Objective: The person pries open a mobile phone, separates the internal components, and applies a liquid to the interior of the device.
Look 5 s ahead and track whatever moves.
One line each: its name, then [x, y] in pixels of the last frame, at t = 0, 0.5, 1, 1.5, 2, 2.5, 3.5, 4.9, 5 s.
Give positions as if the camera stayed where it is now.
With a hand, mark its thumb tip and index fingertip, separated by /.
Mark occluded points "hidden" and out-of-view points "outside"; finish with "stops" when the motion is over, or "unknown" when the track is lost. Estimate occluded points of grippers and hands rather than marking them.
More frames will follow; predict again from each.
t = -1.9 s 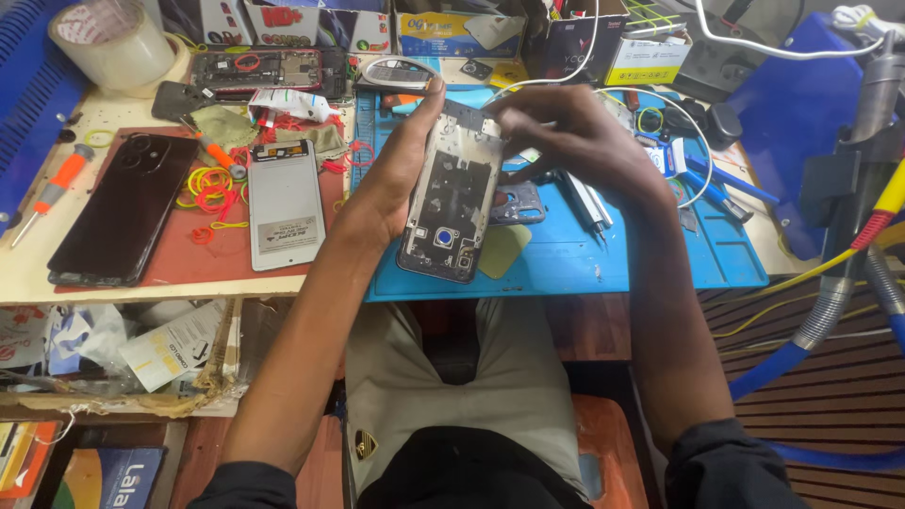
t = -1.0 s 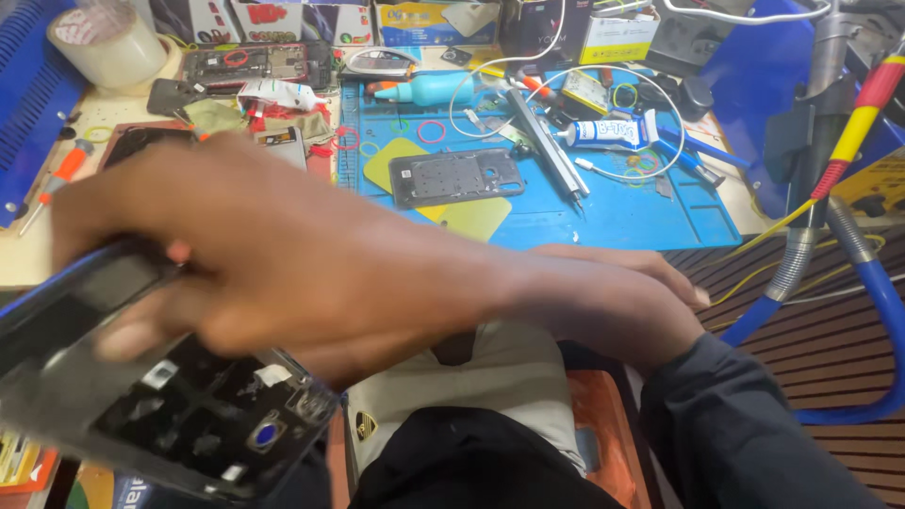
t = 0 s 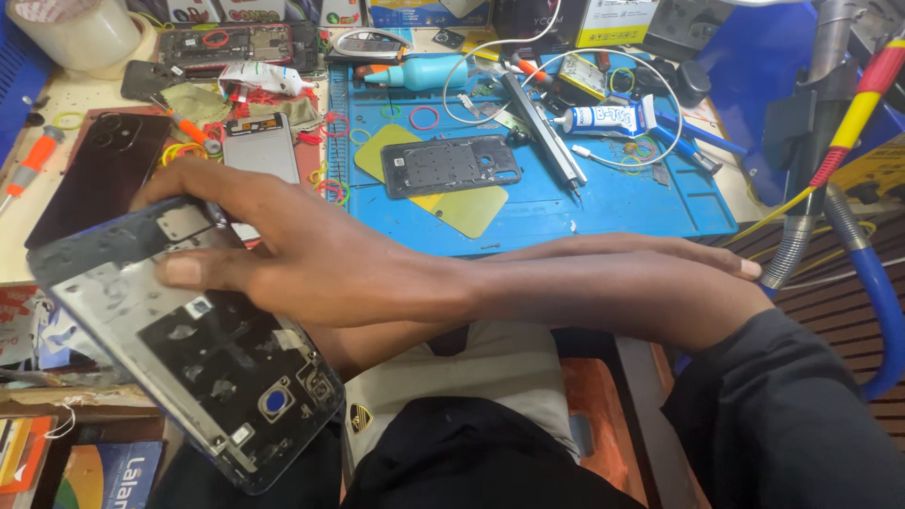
black phone with blue edge and exposed back: [191, 344] [248, 359] [470, 100] [491, 40] [478, 53] [405, 121] [438, 132] [438, 140] [436, 140]
flat metal pry tool with green lettering: [509, 123] [509, 123] [509, 123] [509, 123] [509, 123] [509, 123] hidden [528, 86] [538, 93]
left hand: [556, 155]/[628, 143] [522, 123]/[603, 114] [457, 61]/[536, 69] outside outside/[526, 11] [390, 16]/[460, 83] [442, 78]/[453, 92] [424, 77]/[430, 78] [422, 76]/[426, 76]
right hand: [167, 275]/[150, 229] [219, 268]/[202, 228] [493, 28]/[525, 20] [334, 323]/[295, 351] [372, 272]/[331, 314] [562, 131]/[569, 123] [515, 152]/[529, 146] [504, 98]/[515, 82] [505, 107]/[516, 91]

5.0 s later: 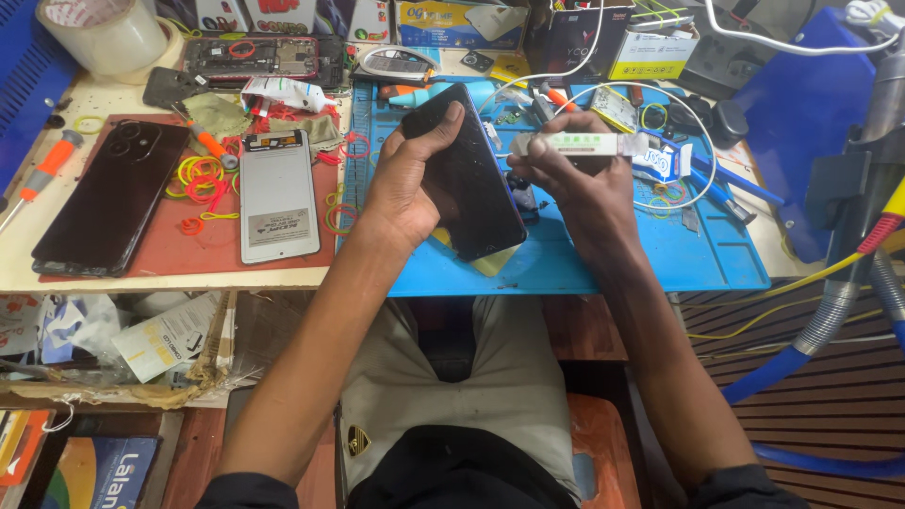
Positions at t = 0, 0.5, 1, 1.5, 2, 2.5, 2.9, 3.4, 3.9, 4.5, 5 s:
black phone with blue edge and exposed back: [464, 173] [463, 171] [475, 175] [487, 187] [478, 192] [475, 197] [476, 203] [485, 207] [479, 207] [455, 225] [459, 231]
flat metal pry tool with green lettering: [580, 144] [581, 157] [574, 165] [594, 132] [583, 117] [578, 128] [573, 133] [590, 125] [591, 114] [581, 124] [570, 125]
left hand: [455, 109]/[458, 106] [463, 116]/[452, 103] [479, 118]/[467, 105] [498, 130]/[489, 108] [487, 117]/[474, 108] [486, 131]/[468, 112] [489, 135]/[479, 125] [507, 142]/[495, 131] [522, 168]/[501, 145] [506, 206]/[494, 164] [514, 223]/[512, 161]
right hand: [539, 146]/[551, 129] [525, 163]/[541, 152] [516, 154]/[542, 142] [526, 134]/[551, 113] [517, 129]/[539, 115] [512, 138]/[533, 126] [514, 142]/[530, 131] [527, 130]/[550, 110] [535, 124]/[545, 106] [521, 154]/[537, 130] [512, 154]/[526, 135]

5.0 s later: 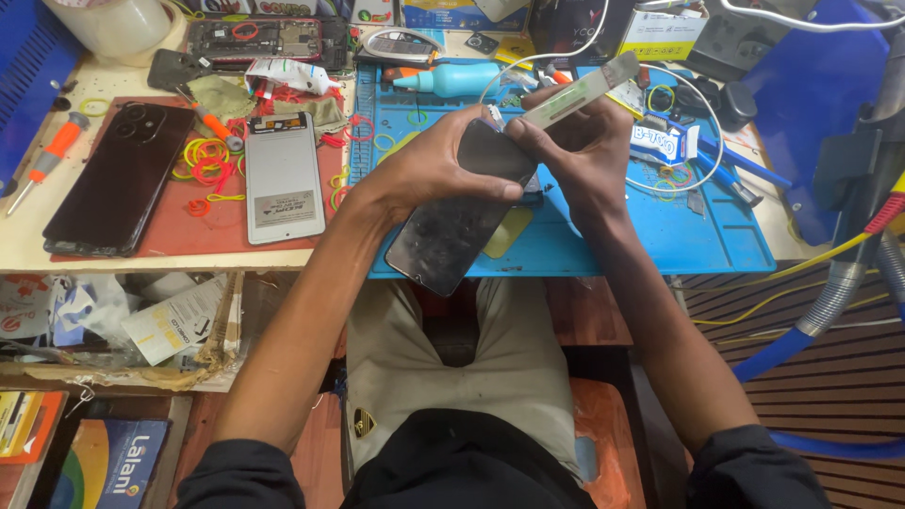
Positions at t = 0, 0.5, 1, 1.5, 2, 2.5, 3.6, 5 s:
black phone with blue edge and exposed back: [461, 206] [470, 194] [465, 211] [474, 210] [483, 147] [439, 98] [471, 146] [481, 170]
flat metal pry tool with green lettering: [574, 96] [594, 97] [568, 134] [576, 103] [631, 99] [581, 114] [583, 136] [595, 117]
left hand: [516, 197]/[515, 136] [508, 177]/[511, 134] [512, 201]/[519, 172] [515, 201]/[507, 186] [471, 155]/[467, 106] [432, 76]/[426, 70] [467, 100]/[479, 98] [490, 106]/[496, 101]
right hand: [515, 127]/[529, 108] [529, 119]/[547, 98] [512, 132]/[533, 116] [519, 125]/[536, 103] [572, 99]/[590, 86] [529, 131]/[540, 122] [516, 137]/[539, 121] [530, 120]/[547, 109]

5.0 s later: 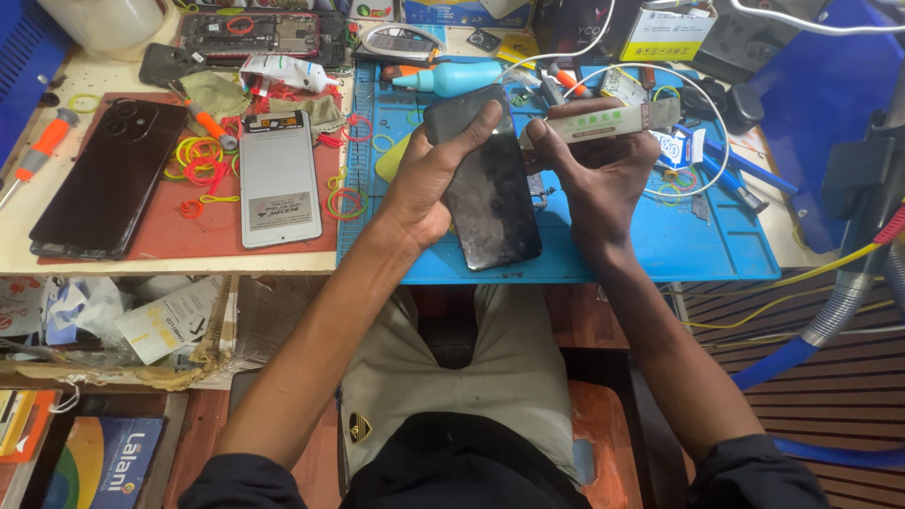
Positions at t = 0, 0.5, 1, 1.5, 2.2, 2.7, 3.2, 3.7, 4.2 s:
black phone with blue edge and exposed back: [482, 177] [486, 179] [485, 199] [490, 208] [459, 202] [456, 205] [458, 207] stops
flat metal pry tool with green lettering: [600, 124] [588, 142] [603, 125] [607, 109] [604, 116] [609, 121] [598, 121] [602, 120] [616, 122]
left hand: [492, 112]/[498, 106] [503, 113]/[514, 108] [504, 134]/[500, 126] [537, 177]/[529, 144] [518, 199]/[502, 124] [522, 200]/[506, 127] [517, 206]/[498, 127] [515, 217]/[504, 129] [516, 214]/[505, 130]
right hand: [533, 127]/[551, 116] [522, 123]/[553, 114] [535, 124]/[555, 115] [548, 118]/[559, 109] [537, 141]/[562, 115] [537, 143]/[563, 123] [547, 136]/[555, 128] [556, 139]/[563, 132] [553, 144]/[566, 130]

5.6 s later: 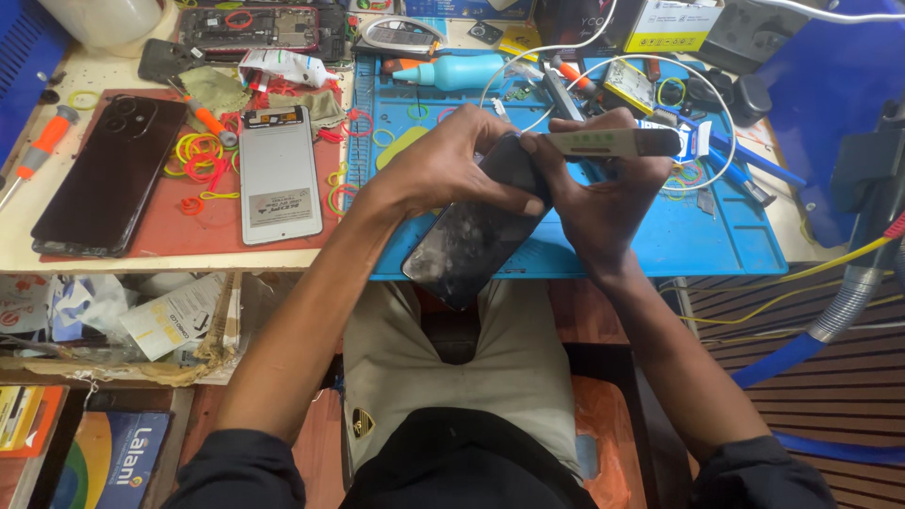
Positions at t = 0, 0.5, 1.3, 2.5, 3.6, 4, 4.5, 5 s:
black phone with blue edge and exposed back: [478, 221] [488, 214] [477, 206] [436, 116] [435, 117] [427, 119] [440, 118] [436, 116]
flat metal pry tool with green lettering: [602, 144] [610, 109] [607, 120] [607, 136] [570, 162] [574, 144] [579, 141] [556, 135]
left hand: [531, 212]/[528, 183] [508, 236]/[520, 196] [492, 216]/[493, 166] [449, 85]/[435, 81] [472, 111]/[430, 80] [459, 107]/[400, 69] [476, 113]/[423, 65] [475, 105]/[427, 58]
right hand: [531, 137]/[562, 132] [551, 125]/[565, 108] [545, 150]/[558, 131] [544, 150]/[548, 133] [515, 157]/[530, 140] [525, 144]/[526, 131] [504, 178]/[509, 162] [499, 172]/[494, 165]

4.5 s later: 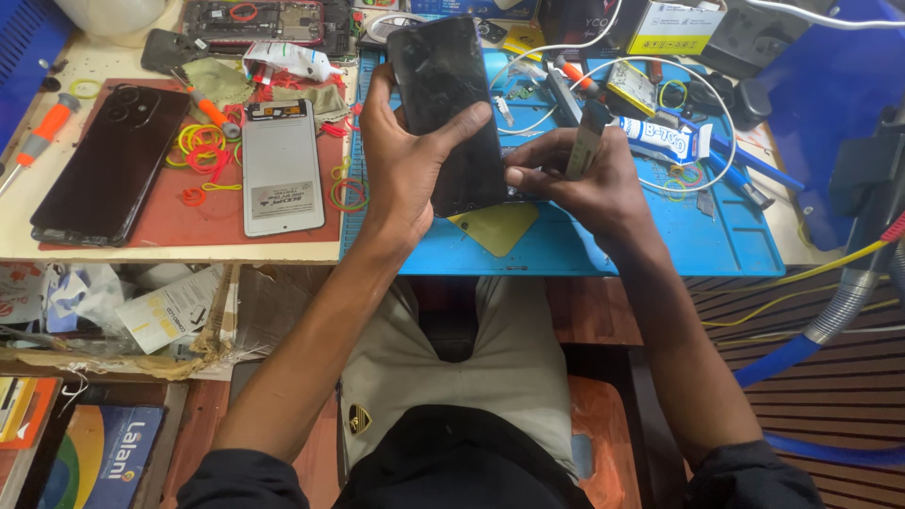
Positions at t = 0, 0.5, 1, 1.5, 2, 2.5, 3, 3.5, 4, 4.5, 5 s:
black phone with blue edge and exposed back: [448, 116] [443, 113] [432, 114] [437, 124] [445, 128] [449, 129] [450, 125] [461, 134] [453, 138] [461, 144] [461, 143]
flat metal pry tool with green lettering: [585, 141] [563, 135] [581, 132] [584, 130] [589, 131] [582, 145] [586, 138] [584, 136] [589, 138] [583, 124] [563, 143]
left hand: [484, 111]/[432, 62] [483, 103]/[436, 55] [464, 98]/[416, 58] [457, 92]/[431, 74] [460, 95]/[439, 78] [468, 99]/[439, 71] [441, 84]/[436, 68] [435, 85]/[451, 83] [437, 84]/[447, 77] [441, 84]/[457, 79] [439, 77]/[459, 74]
right hand: [510, 177]/[515, 161] [506, 171]/[500, 164] [524, 155]/[522, 148] [558, 111]/[526, 147] [535, 144]/[531, 132] [520, 151]/[527, 135] [521, 145]/[533, 131] [517, 143]/[526, 132] [515, 135]/[531, 120] [521, 128]/[530, 110] [499, 127]/[513, 117]

